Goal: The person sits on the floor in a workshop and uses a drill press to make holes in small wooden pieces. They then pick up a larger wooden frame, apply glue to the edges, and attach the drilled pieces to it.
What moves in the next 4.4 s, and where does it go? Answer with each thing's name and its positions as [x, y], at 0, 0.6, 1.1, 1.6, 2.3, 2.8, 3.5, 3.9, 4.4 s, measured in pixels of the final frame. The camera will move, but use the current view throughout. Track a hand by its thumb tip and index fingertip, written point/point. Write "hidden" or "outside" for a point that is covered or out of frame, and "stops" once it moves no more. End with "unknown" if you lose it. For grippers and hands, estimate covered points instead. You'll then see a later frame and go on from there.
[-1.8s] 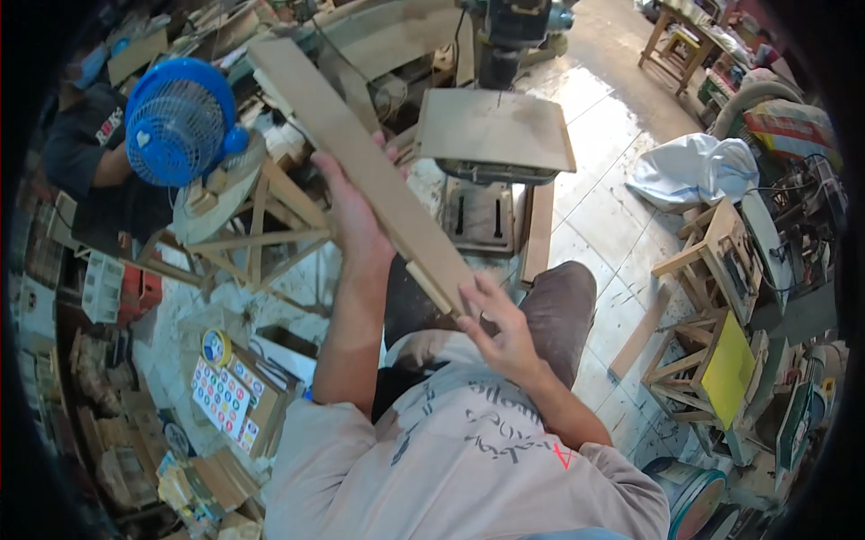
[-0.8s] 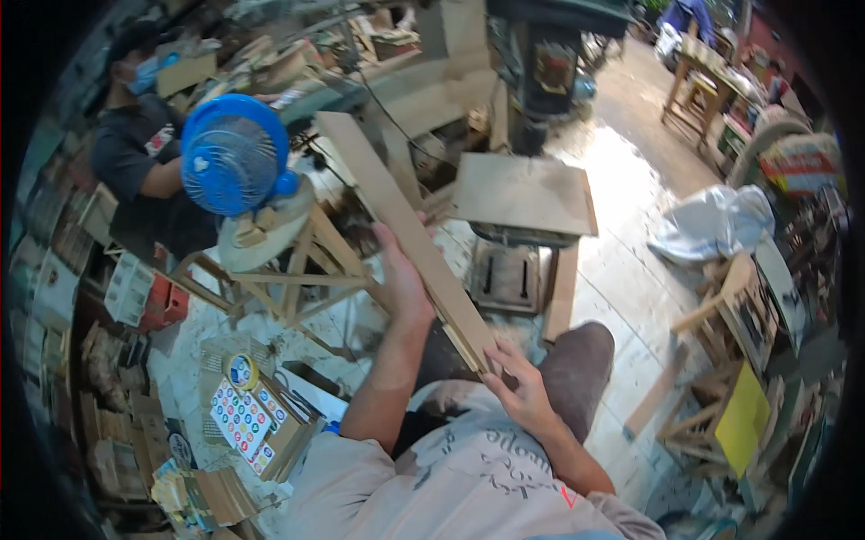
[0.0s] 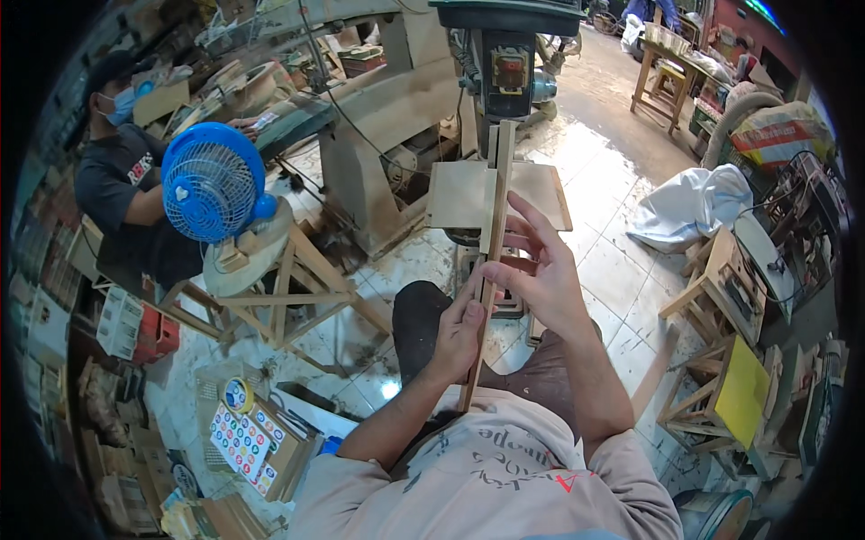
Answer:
plain long wooden board: [493, 254] [493, 250] [514, 231] [492, 268] [489, 262] [488, 266] [490, 270] [491, 267] [491, 260]
wooden drilling jig with edge tabs: [484, 247] [484, 243] [477, 235] [480, 265] [477, 263] [478, 266] [481, 268] [482, 265] [483, 259]
left hand: [477, 302]/[481, 268] [476, 299]/[476, 268] [468, 293]/[472, 258] [466, 276]/[482, 264] [448, 264]/[472, 262] [458, 265]/[485, 260] [467, 264]/[482, 249] [468, 264]/[486, 259] [475, 267]/[490, 266]
right hand: [485, 269]/[507, 196] [487, 266]/[508, 198] [507, 229]/[534, 167] [496, 208]/[521, 156] [490, 213]/[510, 170] [491, 220]/[512, 177] [490, 233]/[515, 190] stops

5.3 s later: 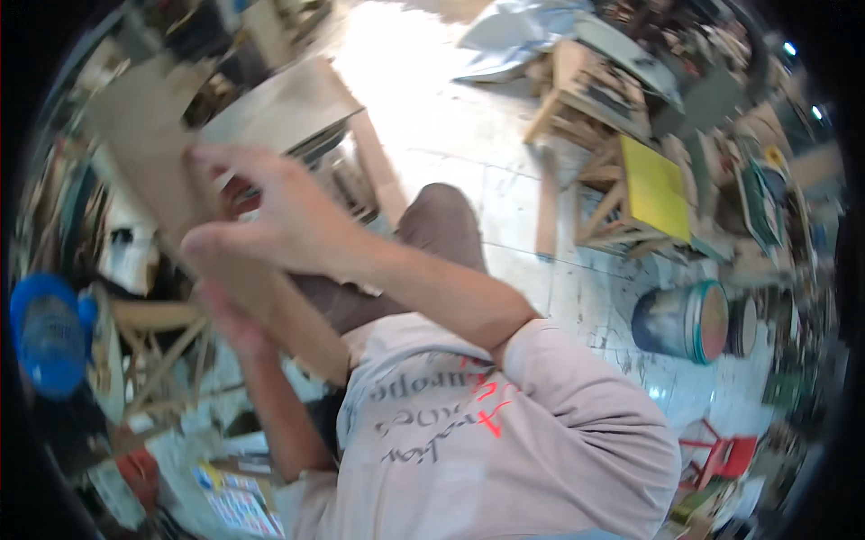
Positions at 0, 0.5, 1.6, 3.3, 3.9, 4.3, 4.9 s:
plain long wooden board: [210, 236] [294, 164] [269, 251] [250, 252] [249, 262] [252, 293] [251, 311]
wooden drilling jig with edge tabs: hidden hidden [185, 333] [174, 343] [172, 348] [183, 386] [202, 392]
left hand: [190, 288]/[212, 253] [279, 263]/[293, 240] [162, 324]/[167, 200] [141, 282]/[150, 203] [139, 313]/[148, 217] [144, 370]/[142, 250] [175, 447]/[123, 271]
right hand: [194, 254]/[203, 153] [319, 118]/[311, 95] [363, 314]/[346, 228] [353, 304]/[331, 262] [365, 317]/[341, 279] [373, 339]/[351, 301] [381, 347]/[366, 301]

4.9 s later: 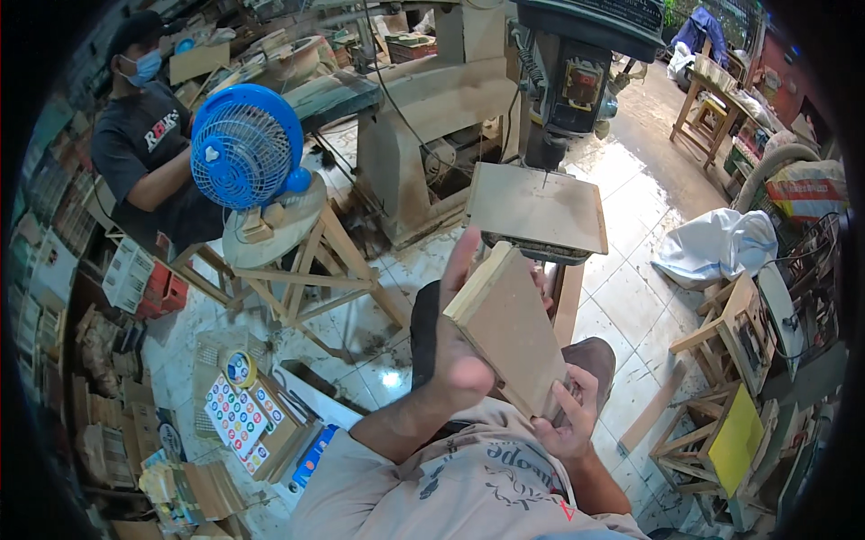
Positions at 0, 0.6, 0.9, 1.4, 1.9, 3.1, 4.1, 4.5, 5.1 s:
plain long wooden board: [514, 335] [507, 350] [501, 354] [508, 357] [536, 363] [561, 354] [570, 312] [539, 328] [574, 313]
wooden drilling jig with edge tabs: [489, 356] [492, 373] [488, 371] [493, 380] [501, 396] [501, 396] [501, 396] [499, 404] [503, 373]
left hand: [463, 373]/[471, 230] [420, 301]/[471, 268] [419, 299]/[459, 270] [409, 308]/[440, 298] [416, 310]/[407, 296] [521, 358]/[498, 326] [442, 281]/[439, 269] [432, 355]/[439, 355] [481, 347]/[496, 325]
right hand: [529, 420]/[552, 384] [542, 422]/[548, 391] [540, 418]/[545, 389] [552, 413]/[548, 384] [566, 429]/[571, 394] [578, 419]/[583, 388] [585, 377]/[588, 349] [559, 374]/[560, 351] [606, 344]/[574, 345]

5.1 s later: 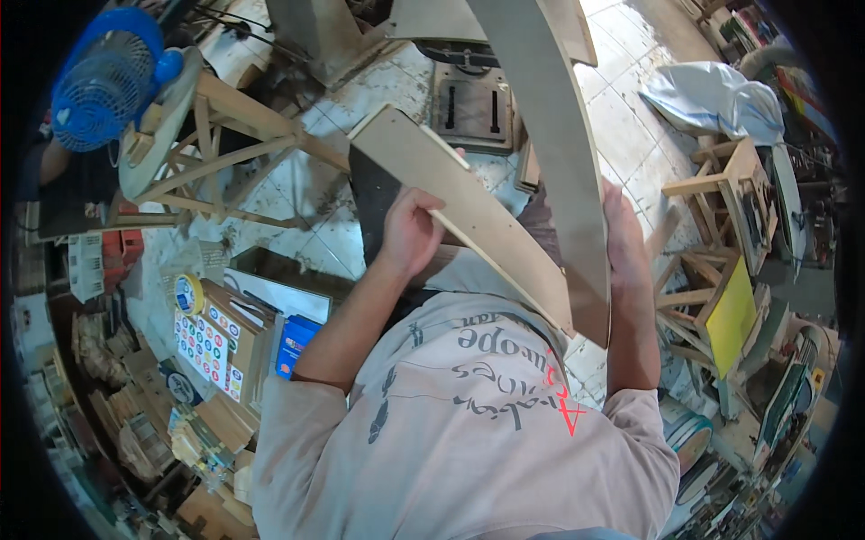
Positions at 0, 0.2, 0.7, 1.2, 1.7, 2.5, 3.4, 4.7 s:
plain long wooden board: [561, 135] [522, 142] [442, 148] [439, 147] [447, 161] [451, 176] [430, 215] [438, 217]
wooden drilling jig with edge tabs: [470, 216] [477, 201] [434, 191] [435, 193] [439, 193] [441, 206] [447, 190] [456, 179]
left hand: [431, 188]/[450, 155] [386, 148]/[459, 131] [357, 142]/[454, 102] [347, 146]/[451, 99] [349, 144]/[449, 100] [343, 170]/[458, 112] [355, 149]/[331, 123] [331, 131]/[298, 118]
right hand: [611, 185]/[562, 180] [559, 196]/[534, 174] [480, 234]/[492, 181] [480, 251]/[493, 192] [490, 255]/[499, 201] [494, 274]/[506, 225] [509, 264]/[495, 241] [555, 253]/[547, 228]

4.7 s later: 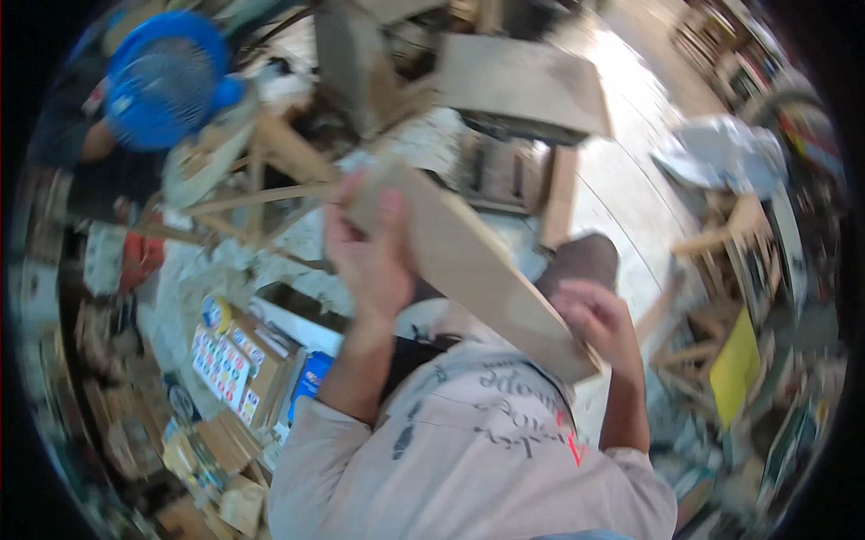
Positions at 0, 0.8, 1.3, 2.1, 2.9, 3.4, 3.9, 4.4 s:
plain long wooden board: [473, 277] [498, 316] [490, 311] [484, 254] [465, 164] [453, 129] [488, 162] [469, 180]
wooden drilling jig with edge tabs: [487, 243] [511, 294] [503, 288] [470, 271] [458, 171] [431, 128] [467, 142] [465, 157]
left hand: [393, 194]/[361, 176] [393, 204]/[392, 202] [398, 232]/[400, 204] [356, 162]/[423, 152] [429, 148]/[467, 160] [425, 118]/[430, 122] [447, 181]/[438, 175] [476, 200]/[466, 128]
right hand: [569, 312]/[563, 290] [625, 322]/[591, 344] [621, 315]/[602, 339] [553, 279]/[537, 318] [520, 256]/[527, 224] [475, 179]/[475, 175] [526, 73]/[509, 76] [530, 98]/[525, 104]

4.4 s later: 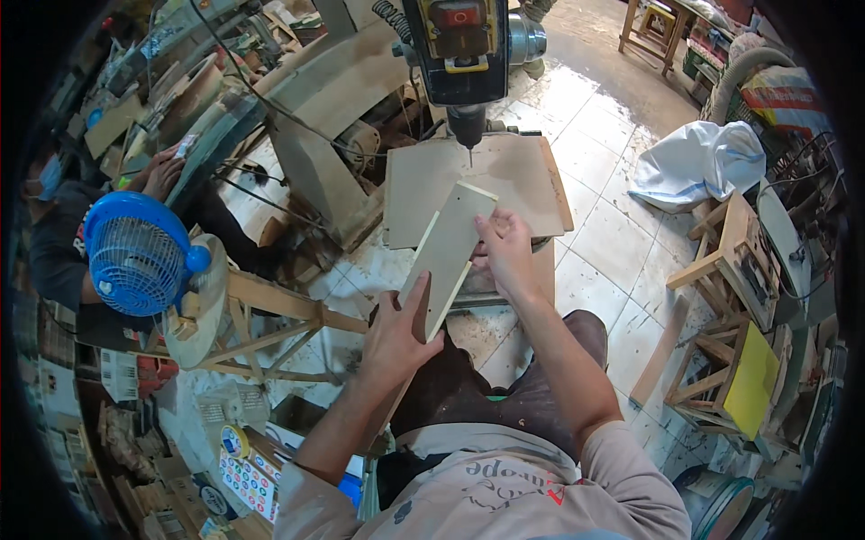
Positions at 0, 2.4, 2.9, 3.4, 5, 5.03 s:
plain long wooden board: [430, 321] [408, 275] [409, 276] [410, 276] [423, 287] [425, 290]
wooden drilling jig with edge tabs: [422, 300] [399, 260] [399, 262] [400, 262] [410, 272] [413, 274]
left hand: [440, 338]/[417, 271] [416, 280]/[423, 220] [416, 280]/[423, 220] [413, 283]/[423, 220] [432, 282]/[426, 229] [439, 281]/[430, 231]

